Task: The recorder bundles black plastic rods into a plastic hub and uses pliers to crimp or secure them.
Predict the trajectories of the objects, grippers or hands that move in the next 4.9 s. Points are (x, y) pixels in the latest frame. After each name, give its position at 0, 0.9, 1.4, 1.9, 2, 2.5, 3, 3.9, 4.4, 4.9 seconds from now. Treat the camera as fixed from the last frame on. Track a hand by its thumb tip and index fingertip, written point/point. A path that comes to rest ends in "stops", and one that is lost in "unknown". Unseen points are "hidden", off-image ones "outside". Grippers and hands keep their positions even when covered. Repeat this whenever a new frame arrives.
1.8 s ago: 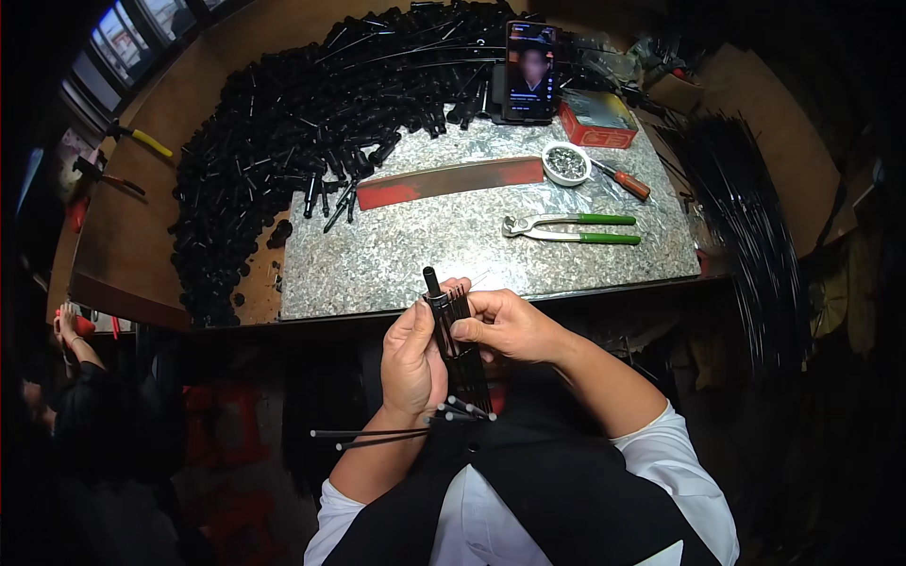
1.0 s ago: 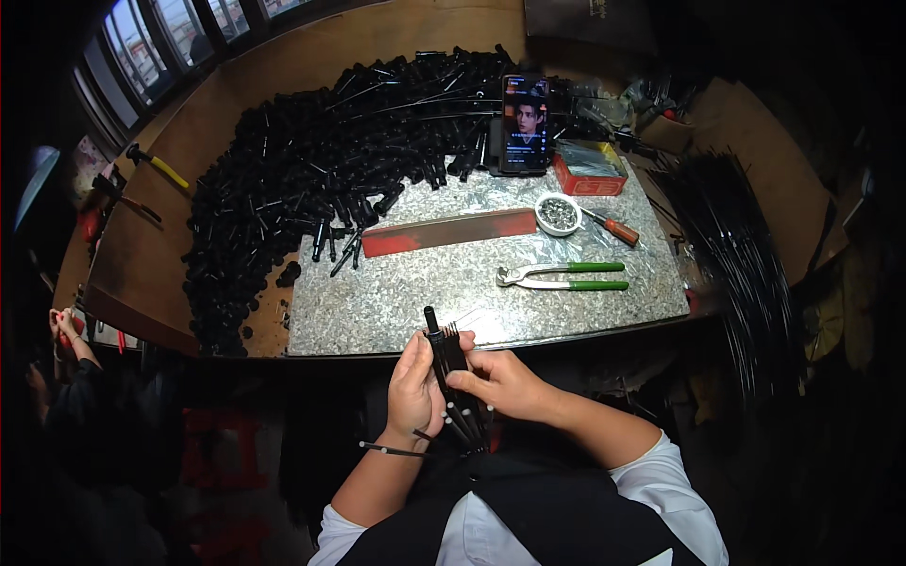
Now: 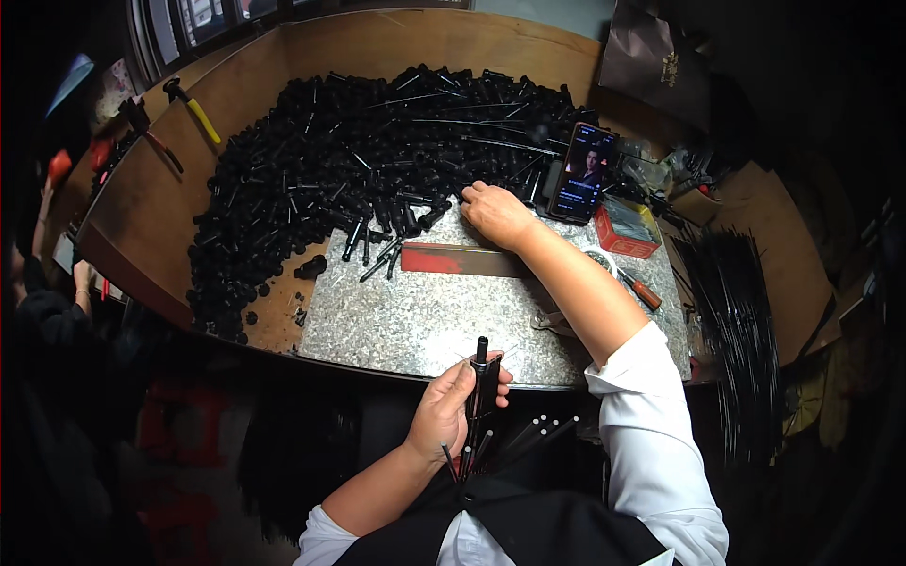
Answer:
bundle of black rods: (478, 408) (496, 414) (495, 415) (495, 415) (496, 416) (480, 415) (484, 434) (460, 437) (457, 423) (453, 415)
black plastic tubular hub: hidden (512, 327) (503, 329) (497, 338) (495, 342) (483, 335) (491, 345) (459, 342) (451, 349) (446, 348)
left hand: (467, 363)/(497, 354) (490, 373)/(518, 363) (489, 374)/(522, 376) (489, 382)/(514, 370) (489, 382)/(514, 371) (468, 371)/(498, 362) (474, 382)/(507, 383) (443, 382)/(479, 363) (438, 394)/(472, 371) (436, 386)/(464, 361)
right hand: (474, 217)/(475, 213) (521, 277)/(508, 283) (499, 344)/(494, 298) (483, 355)/(495, 312) (483, 359)/(493, 317) (490, 377)/(490, 333) (491, 391)/(498, 371) (467, 396)/(472, 412) (465, 398)/(464, 413) (462, 395)/(463, 412)

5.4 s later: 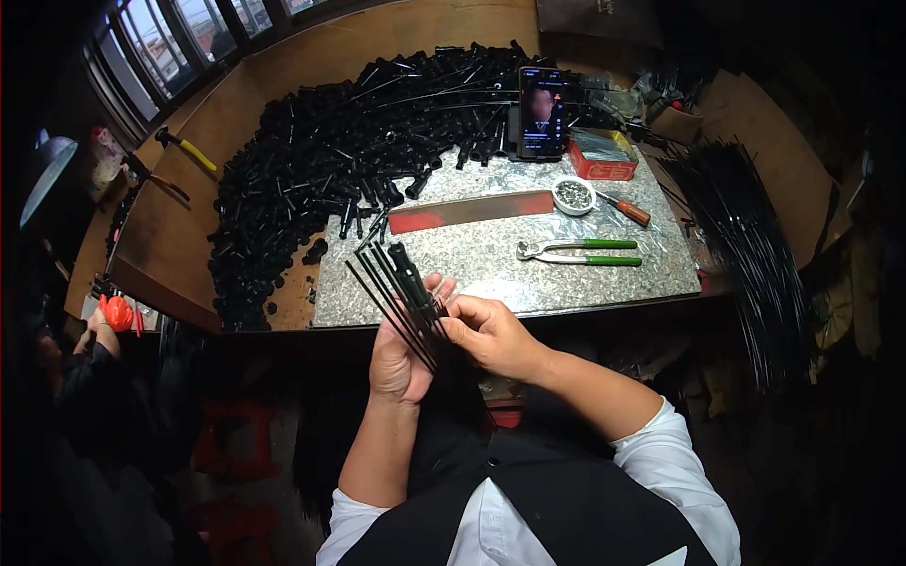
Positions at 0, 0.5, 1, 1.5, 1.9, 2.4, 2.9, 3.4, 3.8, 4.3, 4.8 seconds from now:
bundle of black rods: (422, 323) (353, 306) (345, 312) (344, 316) (355, 317) (341, 323) (340, 342) (374, 333) (368, 333) (391, 337) (372, 341)
black plastic tubular hub: (408, 275) (368, 279) (362, 290) (366, 300) (348, 286) (334, 302) (336, 327) (375, 317) (359, 305) (374, 314) (375, 334)
green-handled pliers: (575, 253) (575, 253) (575, 253) (575, 253) (575, 253) (575, 253) (575, 253) (575, 253) (575, 254) (564, 255) (514, 294)
left hand: (410, 316)/(426, 284) (381, 314)/(374, 301) (378, 318)/(370, 301) (376, 331)/(377, 307) (388, 316)/(348, 289) (377, 325)/(360, 310) (381, 337)/(367, 328) (412, 330)/(400, 317) (408, 320)/(400, 310) (420, 322)/(412, 329) (441, 351)/(405, 326)
right hand: (438, 324)/(449, 337) (397, 324)/(416, 327) (394, 333)/(412, 334) (395, 339)/(417, 341) (383, 325)/(404, 330) (388, 337)/(399, 337) (386, 353)/(397, 351) (413, 346)/(419, 339) (565, 275)/(578, 254) (576, 273)/(590, 262) (540, 296)/(548, 274)

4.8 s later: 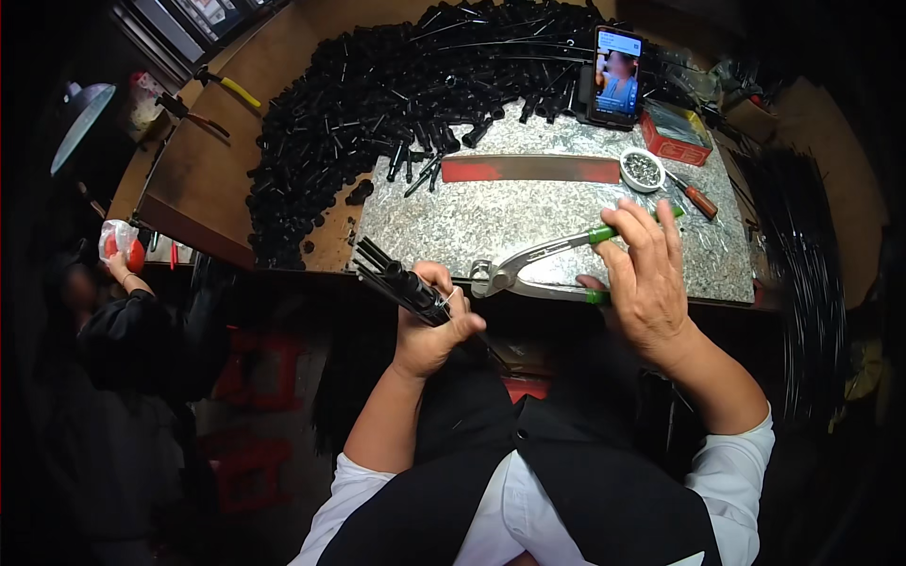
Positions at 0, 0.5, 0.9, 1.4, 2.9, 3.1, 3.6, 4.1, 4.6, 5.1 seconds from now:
bundle of black rods: (408, 294) (422, 299) (434, 300) (424, 299) (441, 282) (430, 277) (432, 272) (467, 280) (446, 280) (425, 274)
black plastic tubular hub: (412, 287) (427, 288) (444, 293) (438, 296) (452, 275) (440, 272) (444, 266) (480, 277) (458, 278) (438, 272)
green-handled pliers: (569, 267) (551, 295) (546, 362) (545, 364) (557, 313) (552, 322) (573, 316) (578, 318) (567, 327) (609, 272)
left hand: (480, 316)/(446, 283) (493, 337)/(461, 279) (475, 358)/(489, 303) (470, 355)/(487, 306) (518, 332)/(472, 270) (505, 326)/(462, 271) (499, 338)/(468, 273) (528, 347)/(485, 290) (483, 334)/(475, 286) (447, 319)/(464, 299)
right hand: (596, 275)/(609, 253) (584, 304)/(594, 290) (569, 402)/(563, 382) (561, 377)/(557, 389) (581, 342)/(595, 316) (563, 352)/(585, 339) (600, 344)/(577, 280) (629, 326)/(583, 281) (589, 349)/(569, 293) (620, 319)/(650, 304)

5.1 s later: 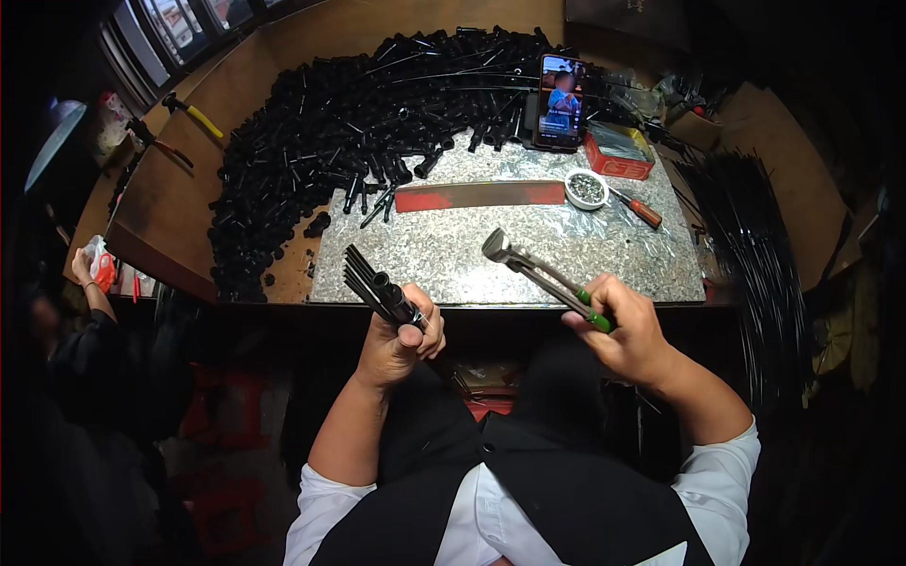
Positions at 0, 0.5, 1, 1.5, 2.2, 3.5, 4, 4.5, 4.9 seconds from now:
bundle of black rods: (382, 300) (392, 293) (405, 294) (389, 300) (398, 298) (403, 342) (394, 325) (401, 315) (411, 305)
black plastic tubular hub: (394, 297) (407, 295) (419, 293) (400, 288) (413, 296) (420, 339) (415, 324) (418, 316) (428, 303)
green-handled pliers: (555, 286) (549, 293) (535, 304) (516, 326) (529, 309) (519, 385) (524, 356) (522, 366) (528, 369)
left hand: (405, 339)/(420, 321) (454, 354)/(431, 320) (471, 342)/(441, 312) (467, 319)/(426, 306) (474, 340)/(437, 316) (441, 391)/(457, 328) (454, 363)/(453, 312) (450, 364)/(453, 316) (443, 362)/(467, 309)
right hand: (570, 328)/(597, 311) (590, 285)/(599, 267) (572, 302)/(587, 287) (545, 353)/(552, 336) (551, 313)/(573, 299) (552, 419)/(551, 402) (553, 386)/(550, 343) (553, 413)/(563, 360) (566, 372)/(563, 402)

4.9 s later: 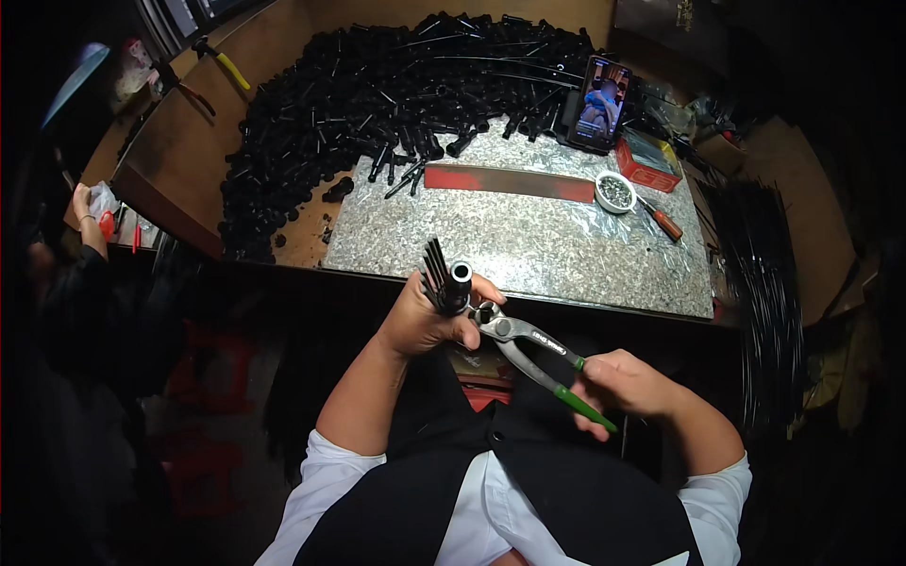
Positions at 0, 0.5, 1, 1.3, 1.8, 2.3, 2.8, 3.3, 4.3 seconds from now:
bundle of black rods: (440, 283) (430, 275) (466, 290) (459, 286) (440, 282) (434, 277) (435, 289) (437, 283) (444, 287)
black plastic tubular hub: (459, 283) (450, 275) (486, 285) (478, 281) (457, 277) (448, 270) (449, 288) stops
green-handled pliers: (545, 362) (533, 352) (562, 326) (550, 336) (542, 336) (606, 246) (590, 179) (588, 175) (519, 295)
left hand: (472, 346)/(493, 294) (476, 350)/(486, 295) (508, 353)/(504, 300) (503, 349)/(495, 305) (499, 333)/(484, 302) (492, 314)/(470, 278) (496, 332)/(475, 274) (498, 332)/(480, 278) (489, 328)/(472, 265)
right hand: (582, 369)/(575, 399) (582, 366)/(576, 378) (597, 352)/(575, 295) (592, 365)/(555, 318) (546, 365)/(548, 346) (622, 263)/(622, 253) (614, 197)/(618, 192) (608, 192)/(609, 190) (483, 304)/(489, 305)

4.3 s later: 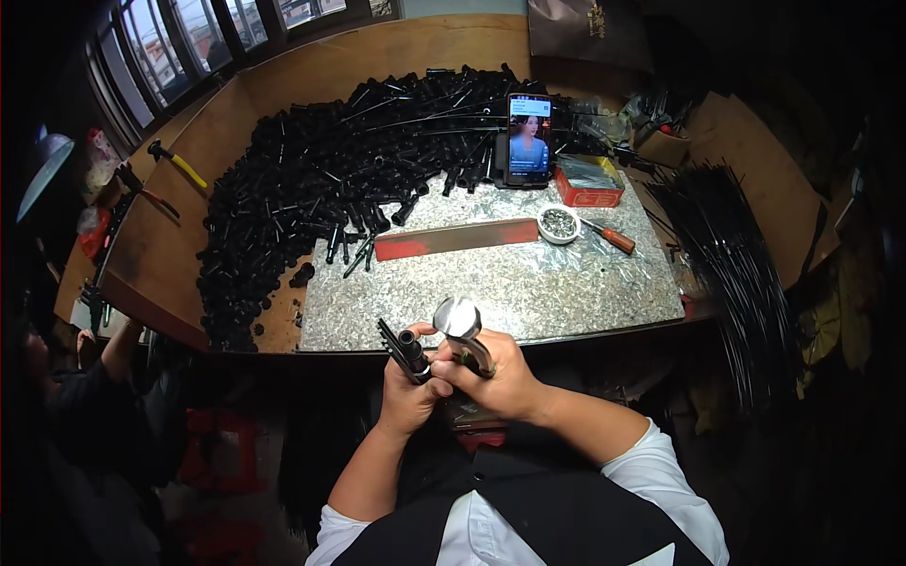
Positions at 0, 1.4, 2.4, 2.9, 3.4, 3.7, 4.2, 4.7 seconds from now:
bundle of black rods: (402, 357) (386, 365) (366, 367) (375, 369) (379, 371) (369, 367) (379, 374) (370, 378)
black plastic tubular hub: (413, 352) (399, 362) (379, 367) (389, 370) (392, 366) (382, 368) (393, 374) (385, 380)
green-handled pliers: (471, 351) (471, 373) (467, 389) (466, 388) (469, 393) (464, 387) (472, 395) (466, 395)
left hand: (448, 387)/(428, 328) (432, 402)/(422, 335) (417, 415)/(428, 366) (430, 415)/(436, 368) (447, 413)/(435, 364) (429, 413)/(431, 359) (445, 397)/(434, 385) (434, 393)/(428, 382)
right hand: (439, 366)/(446, 365) (432, 377)/(437, 376) (527, 399)/(482, 355) (520, 388)/(485, 345) (533, 402)/(485, 356) (526, 393)/(482, 347) (538, 398)/(492, 367) (529, 402)/(481, 368)

